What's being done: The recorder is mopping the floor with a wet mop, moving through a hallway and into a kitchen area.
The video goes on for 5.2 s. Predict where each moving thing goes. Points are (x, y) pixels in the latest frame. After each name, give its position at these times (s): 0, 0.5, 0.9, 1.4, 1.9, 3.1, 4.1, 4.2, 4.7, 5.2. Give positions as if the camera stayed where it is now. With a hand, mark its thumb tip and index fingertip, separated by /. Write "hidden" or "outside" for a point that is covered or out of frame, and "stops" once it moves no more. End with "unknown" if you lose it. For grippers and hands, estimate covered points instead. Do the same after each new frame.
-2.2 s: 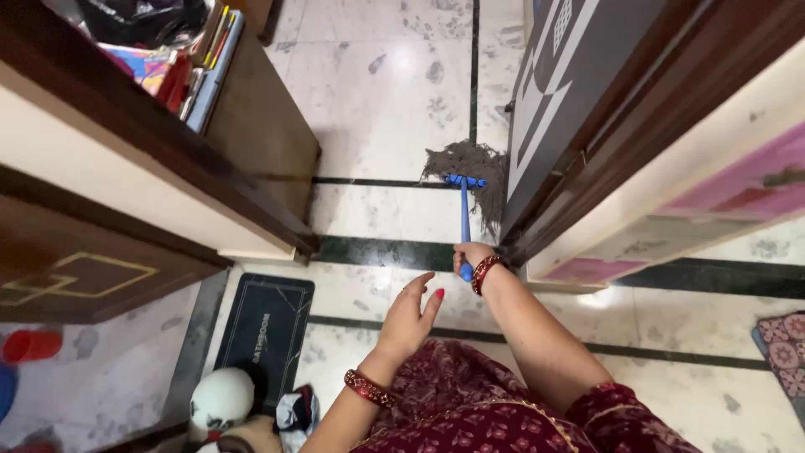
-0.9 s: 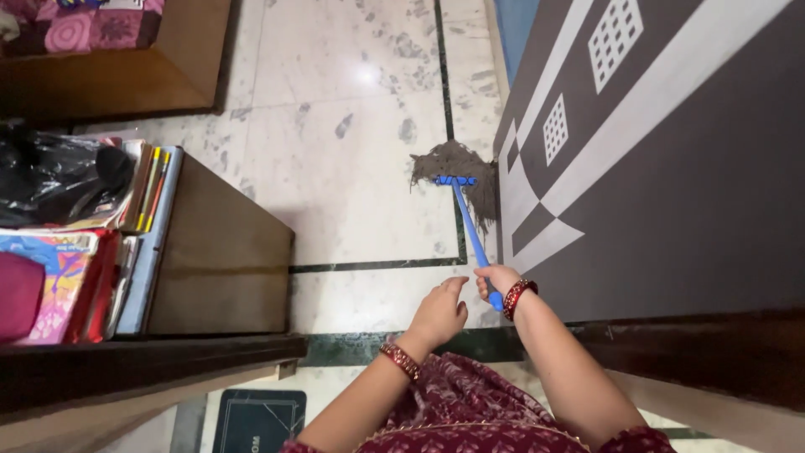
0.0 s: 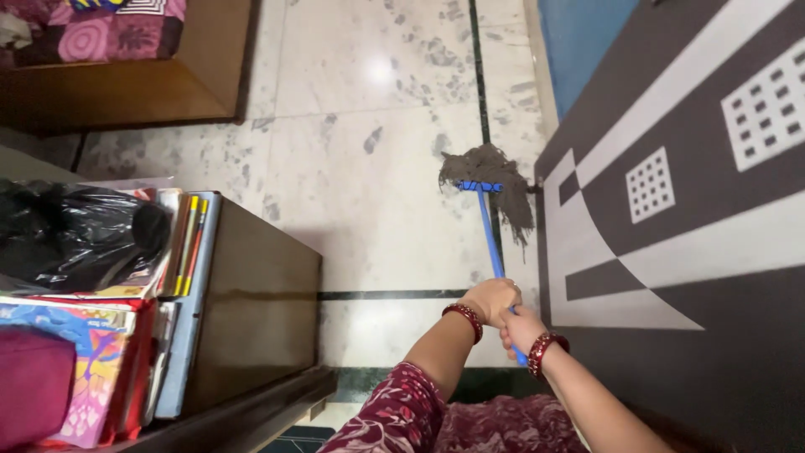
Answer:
blue-handled mop with grey strings: (484, 214) (382, 220) (368, 275) (475, 264) (506, 322) (502, 450) outside outside outside outside
left hand: (510, 320)/(509, 311) (446, 306)/(440, 299) (454, 327)/(443, 326) (557, 335)/(548, 325) (545, 422)/(533, 418) outside outside outside outside outside
right hand: (500, 309)/(501, 318) (434, 303)/(437, 313) (458, 353)/(453, 351) (579, 364)/(570, 351) (533, 446)/(526, 438) outside outside outside outside outside

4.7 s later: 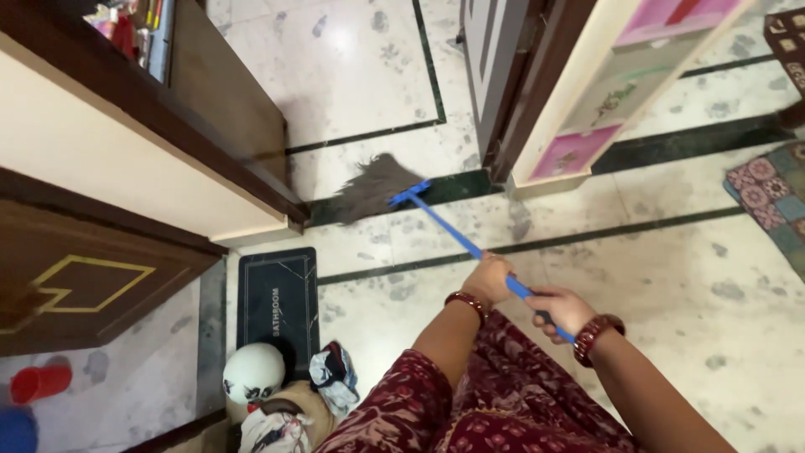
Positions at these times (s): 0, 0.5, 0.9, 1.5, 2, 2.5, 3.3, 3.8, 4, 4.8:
blue-handled mop with grey strings: (434, 216) (429, 302) (367, 356) (485, 372) (690, 359) (787, 380) (599, 312) (505, 315) (450, 325) (456, 430)
left hand: (514, 280)/(509, 280) (494, 396)/(488, 390) (453, 408)/(445, 410) (578, 436)/(576, 432) outside outside (627, 414)/(622, 409) (556, 401)/(551, 398) (513, 402)/(509, 399) outside
right hand: (529, 299)/(522, 291) (494, 434)/(489, 422) outside/(458, 445) outside outside outside outside/(633, 447) outside/(557, 432) outside/(521, 435) outside

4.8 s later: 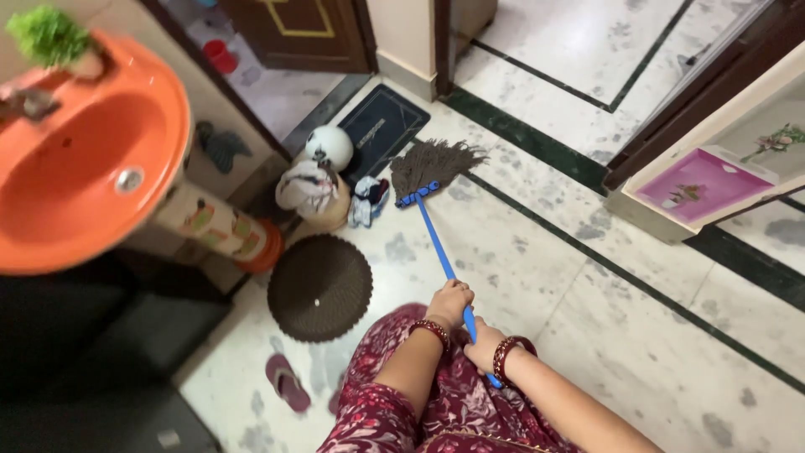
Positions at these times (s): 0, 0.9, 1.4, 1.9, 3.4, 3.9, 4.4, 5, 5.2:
blue-handled mop with grey strings: (429, 224) (401, 401) outside outside (527, 295) (696, 342) (687, 343) (535, 348) (499, 421)
left hand: (468, 309)/(467, 305) outside outside outside (571, 344)/(570, 347) (684, 428)/(667, 416) (655, 420)/(644, 396) (549, 412)/(535, 397) outside
right hand: (468, 345)/(474, 325) outside outside outside (620, 398)/(601, 366) outside outside outside outside

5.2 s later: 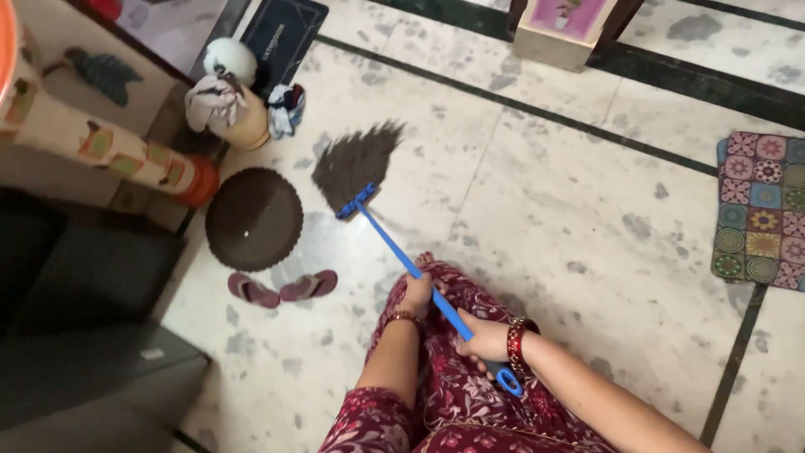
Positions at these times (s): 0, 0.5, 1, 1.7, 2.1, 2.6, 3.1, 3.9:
blue-handled mop with grey strings: (379, 228) (422, 250) (602, 229) (601, 292) (436, 319) (353, 409) (505, 398) outside
left hand: (430, 269)/(424, 267) (479, 289)/(464, 284) (600, 307)/(578, 284) (590, 378)/(582, 373) (468, 394)/(464, 392) (423, 442)/(416, 444) (551, 444)/(549, 443) outside
right hand: (458, 351)/(457, 309) (524, 356)/(516, 350) (635, 397)/(620, 378) (579, 434)/(572, 428) outside/(458, 448) outside outside outside

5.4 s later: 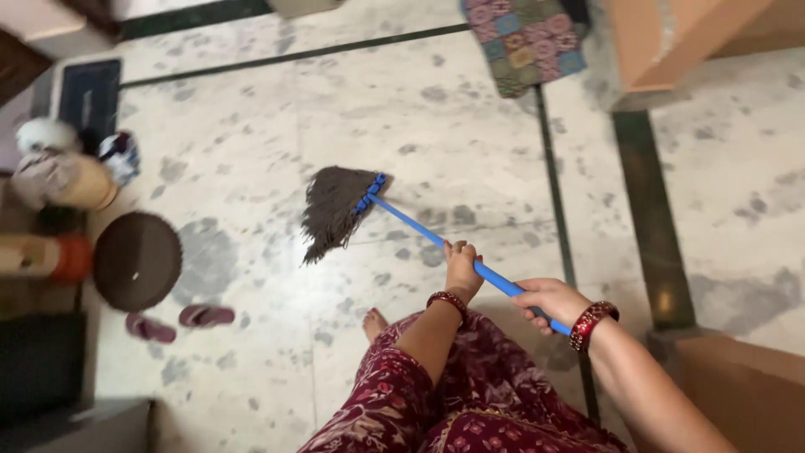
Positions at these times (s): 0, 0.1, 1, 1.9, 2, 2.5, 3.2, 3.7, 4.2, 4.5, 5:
blue-handled mop with grey strings: (399, 214) (434, 200) (789, 250) outside outside outside outside outside outside outside outside
left hand: (477, 258)/(475, 256) (507, 259)/(504, 259) (700, 341)/(707, 338) outside outside outside outside outside outside outside outside
right hand: (515, 299)/(506, 291) (549, 302)/(540, 298) (734, 383)/(727, 382) outside outside outside outside outside outside outside outside

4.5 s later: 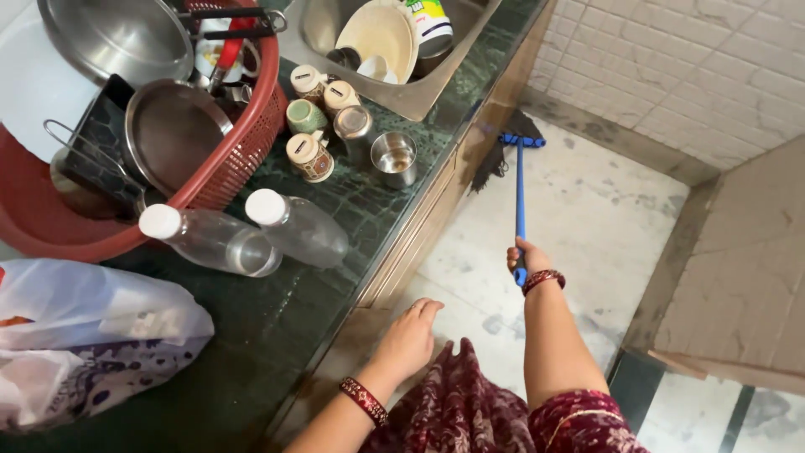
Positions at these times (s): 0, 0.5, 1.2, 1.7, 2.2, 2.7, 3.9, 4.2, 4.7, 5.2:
blue-handled mop with grey strings: (519, 167) (470, 244) (486, 203) (507, 158) (478, 242) (452, 387) (609, 186) (658, 236) (705, 321) (751, 193)
left hand: (426, 332)/(439, 305) (391, 313)/(404, 305) (385, 328)/(393, 318) (387, 324)/(394, 312) (386, 329)/(396, 320) outside (544, 346)/(540, 344) (658, 373)/(655, 368) (773, 449)/(769, 443) (721, 278)/(721, 275)
right hand: (516, 236)/(518, 243) (429, 321)/(419, 335) (448, 275)/(444, 285) (474, 222)/(469, 231) (459, 351)/(448, 366) outside (617, 271)/(610, 277) (678, 365)/(656, 357) outside (732, 290)/(718, 292)

